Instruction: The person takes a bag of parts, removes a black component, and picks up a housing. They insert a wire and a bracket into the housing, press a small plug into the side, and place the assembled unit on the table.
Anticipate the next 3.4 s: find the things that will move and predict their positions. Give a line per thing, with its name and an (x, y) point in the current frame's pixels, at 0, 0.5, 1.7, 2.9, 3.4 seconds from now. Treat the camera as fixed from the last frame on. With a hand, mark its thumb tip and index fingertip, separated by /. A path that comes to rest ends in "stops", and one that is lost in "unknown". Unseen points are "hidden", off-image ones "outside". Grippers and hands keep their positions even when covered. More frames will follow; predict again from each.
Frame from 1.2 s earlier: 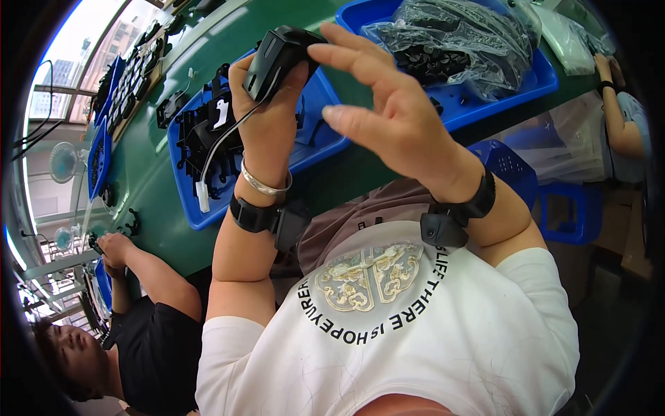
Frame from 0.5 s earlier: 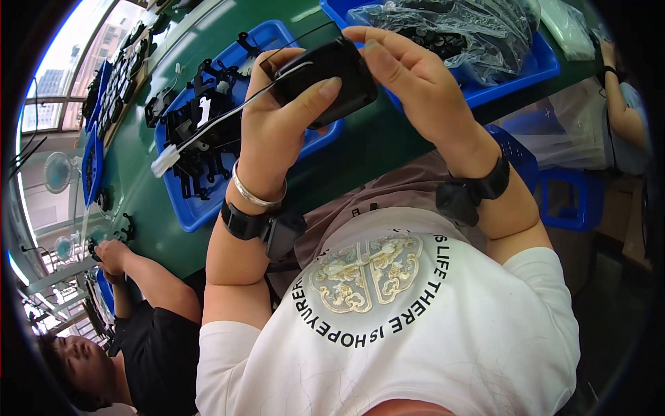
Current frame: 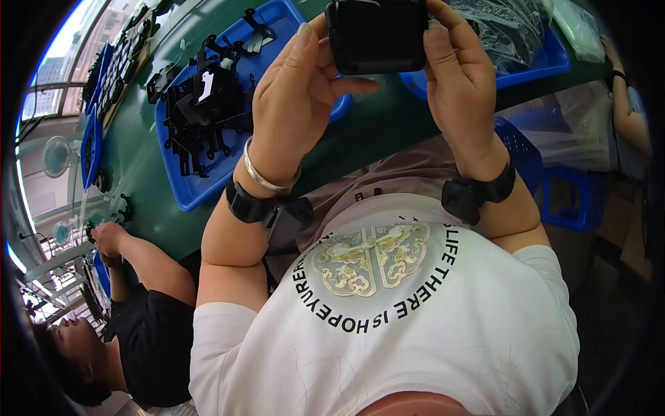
black housing with bracket and white wire: (377, 35) (347, 48) (326, 49) (306, 58) outside
left hand: (311, 24)/(342, 15) (280, 40)/(326, 35) (254, 42)/(303, 41) (236, 64)/(285, 51) (312, 47)/(311, 32)
right hand: (419, 26)/(407, 8) (417, 38)/outside (365, 14)/(338, 4) (339, 9)/(313, 11) outside

